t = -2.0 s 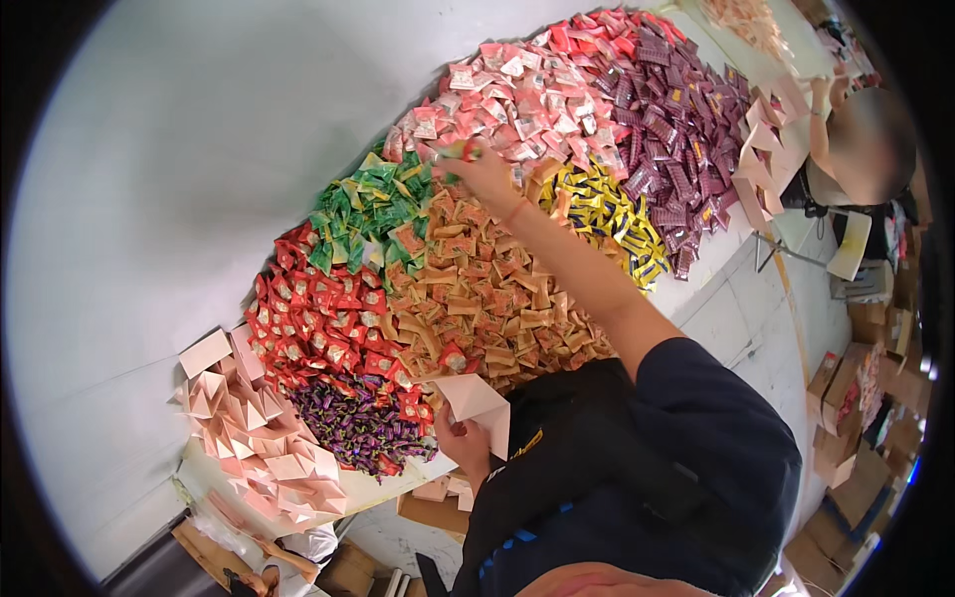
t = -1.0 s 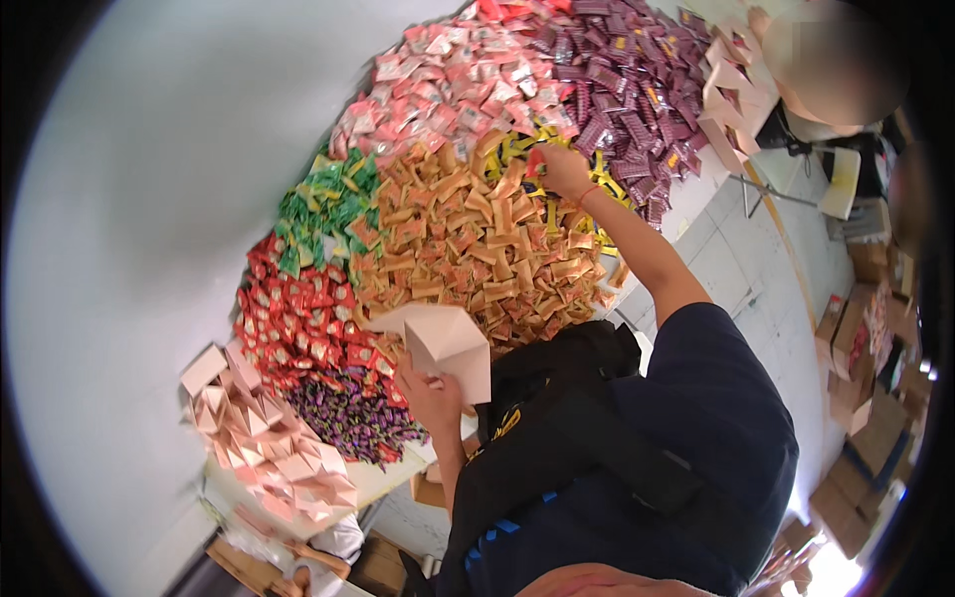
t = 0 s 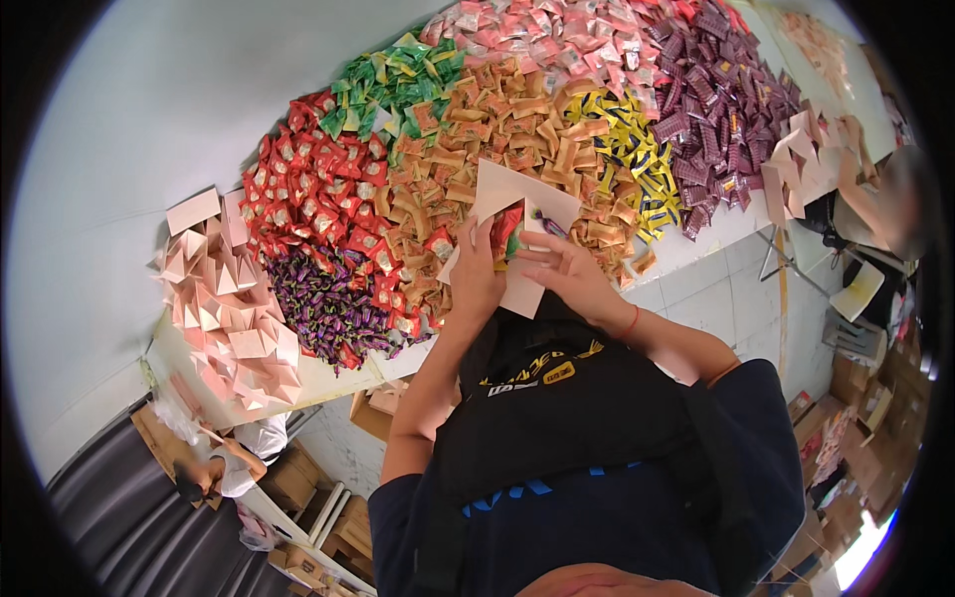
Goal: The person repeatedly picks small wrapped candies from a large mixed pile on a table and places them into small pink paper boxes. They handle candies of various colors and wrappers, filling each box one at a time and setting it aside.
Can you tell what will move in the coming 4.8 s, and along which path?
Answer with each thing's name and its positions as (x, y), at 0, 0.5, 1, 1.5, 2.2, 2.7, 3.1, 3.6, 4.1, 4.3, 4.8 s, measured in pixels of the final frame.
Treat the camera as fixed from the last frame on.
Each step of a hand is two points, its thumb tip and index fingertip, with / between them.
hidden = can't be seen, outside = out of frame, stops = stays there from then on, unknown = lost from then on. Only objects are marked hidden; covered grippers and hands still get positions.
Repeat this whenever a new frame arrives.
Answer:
pink paper box: (512, 234) (507, 226) (480, 225) (517, 224) (537, 204) (558, 187) (566, 180) (546, 199) (513, 211) (531, 230) (515, 298)
handful of assorted candies: (510, 233) (502, 223) (468, 220) (511, 223) (526, 196) (547, 175) (558, 171) (533, 189) (518, 210) hidden hidden
small purple candy: (551, 225) (561, 242) (567, 253) (508, 231) hidden hidden hidden hidden hidden hidden hidden
purple and red candy packets: hidden hidden hidden hidden hidden hidden (656, 87) (642, 64) (585, 176) (528, 221) (517, 295)
left hand: (495, 263)/(490, 219) (495, 255)/(480, 212) (462, 249)/(458, 212) (490, 247)/(496, 203) (505, 218)/(509, 179) (533, 195)/(534, 162) (543, 189)/(546, 153) (519, 213)/(517, 174) (497, 240)/(490, 195) (511, 257)/(507, 220) (492, 301)/(505, 264)
right hand: (531, 270)/(520, 245) (552, 220)/(550, 208) (570, 258)/(572, 248) (520, 232)/(513, 218) (688, 159)/(697, 153) (689, 144)/(691, 129) (654, 93)/(658, 79) (649, 73)/(649, 67) (568, 202)/(571, 198) (528, 226)/(536, 217) (536, 303)/(524, 292)

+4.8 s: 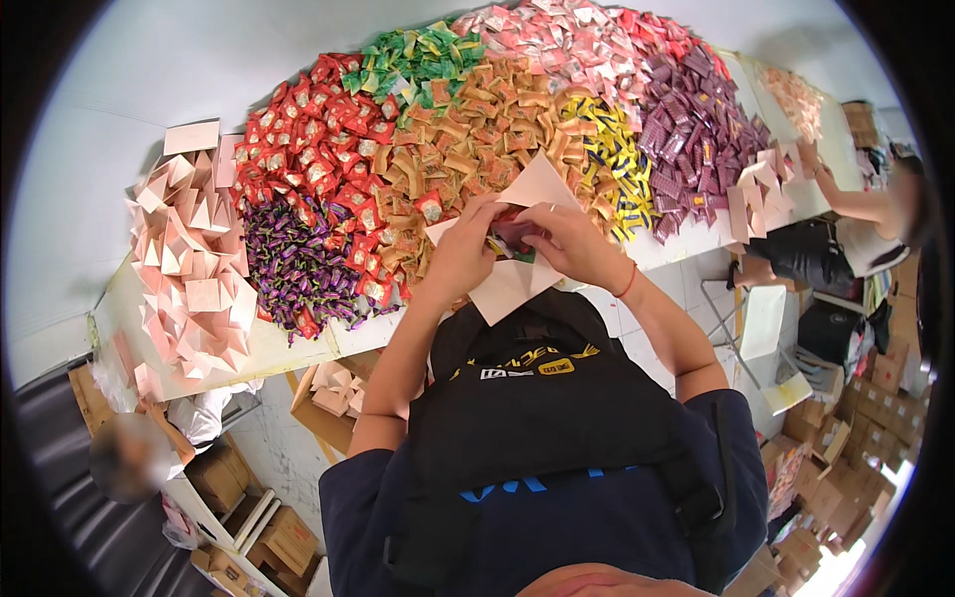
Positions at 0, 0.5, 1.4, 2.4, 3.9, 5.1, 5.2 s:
pink paper box: (510, 239) (520, 285) (627, 277) (773, 274) (791, 182) (802, 180) (802, 180)
purple and red candy packets: (515, 231) (522, 287) (626, 274) (772, 273) (791, 184) (801, 181) (801, 181)
candy-filled pink paper box: hidden hidden (749, 215) (749, 215) (776, 159) (774, 120) (774, 120)
candy-filled pink paper box: hidden hidden (765, 192) (765, 192) (780, 137) (775, 105) (775, 105)
candy-filled pink paper box: hidden hidden (778, 176) (778, 176) (794, 127) (789, 109) (789, 109)
left hand: (484, 246)/(504, 206) (497, 280)/(525, 251) (616, 268)/(630, 250) (709, 227)/(695, 222) (767, 178)/(745, 160) (746, 187)/(750, 153) (746, 180)/(749, 153)
right hand: (531, 243)/(523, 228) (536, 324)/(522, 292) (624, 320)/(625, 307) (765, 291)/(766, 290) (793, 200)/(799, 188) (726, 94)/(743, 93) (721, 91)/(733, 85)

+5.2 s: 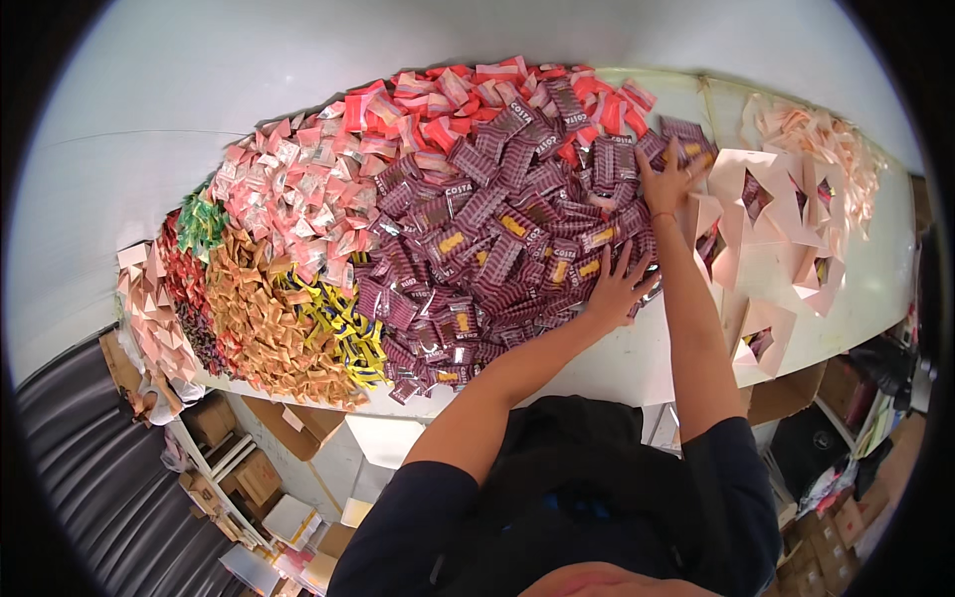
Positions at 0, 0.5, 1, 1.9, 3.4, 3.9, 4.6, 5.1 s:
pile of purple candy packets: (507, 242) (502, 248) (505, 249) (477, 256) (484, 272) (474, 265) (460, 266) (459, 283)
left hand: (633, 321)/(658, 277) (533, 298)/(545, 284) (449, 352)/(400, 325) (345, 310)/(325, 284) (540, 164)/(557, 127) (375, 222)/(372, 195) (431, 372)/(433, 361) (372, 373)/(350, 366)
right hand: (637, 152)/(672, 137) (568, 223)/(566, 215) (646, 277)/(657, 269) (520, 202)/(524, 184) (580, 200)/(612, 193) (393, 259)/(402, 213) (521, 350)/(544, 340) (573, 363)/(587, 352)

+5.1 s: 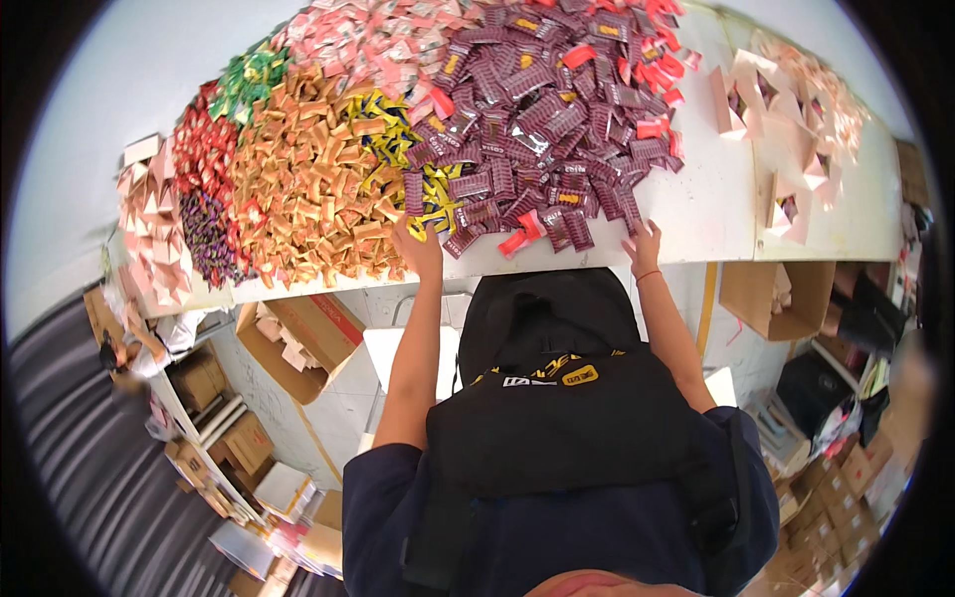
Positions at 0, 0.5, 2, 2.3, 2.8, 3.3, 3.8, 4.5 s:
pink paper box: hidden hidden (159, 250) (157, 250) (187, 244) (232, 254) (261, 277) (219, 291)
left hand: (430, 226)/(406, 217) (430, 179)/(427, 175) (170, 222)/(168, 220) (158, 229)/(154, 229) (191, 256)/(188, 269) (239, 275)/(218, 276) (266, 305)/(265, 296) (226, 305)/(214, 278)
right hand: (637, 221)/(644, 219) (594, 218)/(601, 207) (504, 195)/(513, 188) (441, 197)/(450, 186) (224, 219)/(228, 193) (249, 244)/(249, 205) (262, 259)/(269, 236) (315, 170)/(324, 166)

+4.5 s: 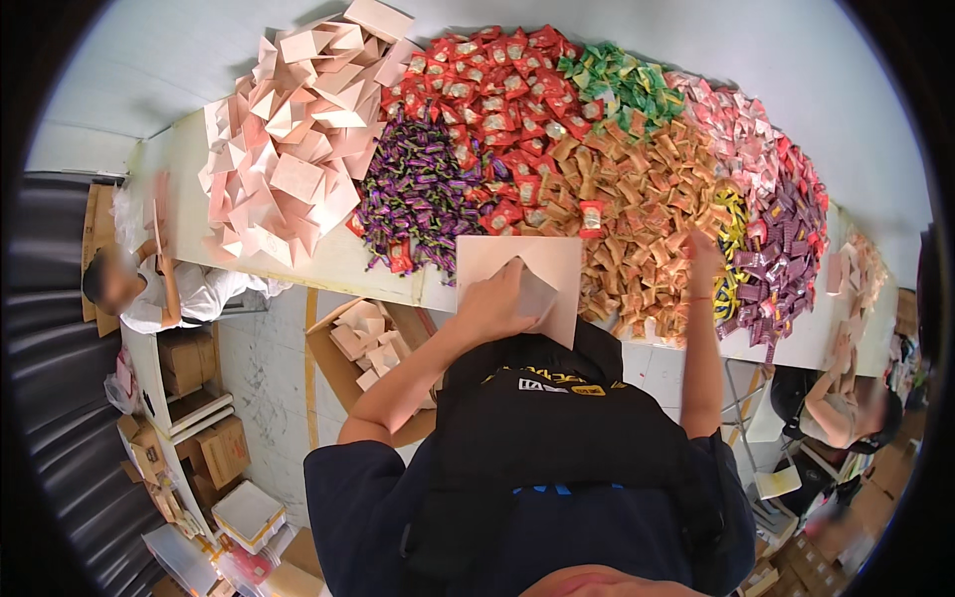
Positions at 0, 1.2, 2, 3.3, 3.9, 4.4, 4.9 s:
pink paper box: (519, 288) (441, 263) (518, 239) (576, 244) (647, 240) (651, 253) (661, 263)
handful of assorted candies: hidden (526, 164) (602, 137) (729, 169) (734, 232) (671, 274) (657, 278)
left hand: (531, 313)/(518, 266) (460, 291)/(437, 256) (521, 250)/(501, 226) (573, 254)/(554, 225) (623, 279)/(625, 220) (652, 292)/(648, 241) (650, 305)/(653, 251)
right hand: (690, 224)/(685, 223) (525, 168)/(531, 158) (590, 142)/(593, 147) (729, 167)/(740, 169) (727, 224)/(729, 220) (668, 259)/(678, 253) (674, 274)/(672, 257)

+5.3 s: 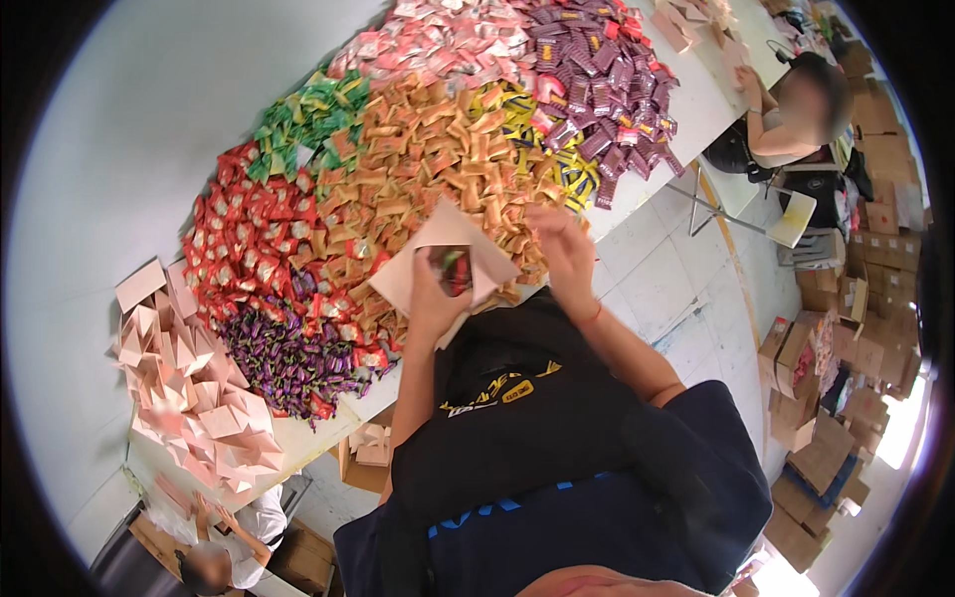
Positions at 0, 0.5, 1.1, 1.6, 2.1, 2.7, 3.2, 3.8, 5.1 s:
pink paper box: (445, 270) (466, 195) (503, 152) (506, 175) (586, 140) (663, 58) (658, 33) (658, 33) hidden
pink paper box: hidden hidden hidden hidden hidden hidden hidden (174, 360) (250, 385)
handful of assorted candies: (451, 270) (461, 211) (509, 174) (510, 178) (591, 156) hidden hidden hidden hidden
purple and red candy packets: hidden (549, 135) (562, 142) (509, 191) (585, 164) (670, 63) hidden hidden hidden
left hand: (482, 292)/(447, 245) (493, 229)/(446, 192) (533, 193)/(494, 150) (530, 212)/(492, 173) (582, 157)/(584, 136) outside outside (180, 304)/(164, 318) (246, 395)/(241, 390)
right hand: (541, 229)/(533, 215) (561, 149)/(560, 129) (547, 138)/(542, 124) (550, 198)/(537, 189) (586, 203)/(584, 191) (670, 80)/(675, 79) (604, 28)/(604, 18) (453, 183)/(447, 175) (262, 361)/(254, 352)

